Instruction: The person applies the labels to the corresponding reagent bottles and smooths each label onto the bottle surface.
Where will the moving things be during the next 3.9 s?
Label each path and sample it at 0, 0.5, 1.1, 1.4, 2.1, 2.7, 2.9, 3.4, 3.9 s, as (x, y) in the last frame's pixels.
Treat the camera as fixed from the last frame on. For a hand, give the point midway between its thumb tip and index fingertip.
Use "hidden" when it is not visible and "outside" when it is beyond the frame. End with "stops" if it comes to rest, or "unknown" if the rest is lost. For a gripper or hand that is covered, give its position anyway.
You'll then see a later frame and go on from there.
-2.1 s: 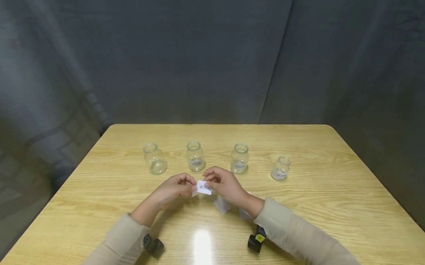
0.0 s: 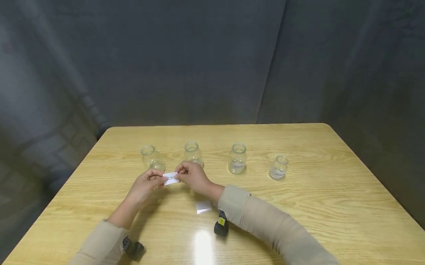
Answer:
white paper label with handwriting: (171, 178) (162, 175) (155, 171) stops
left hand: (166, 179) (157, 176) (149, 172) (148, 172) (148, 169) (148, 164) stops
right hand: (176, 177) (168, 174) (161, 169) (159, 168) (160, 166) (158, 160) stops

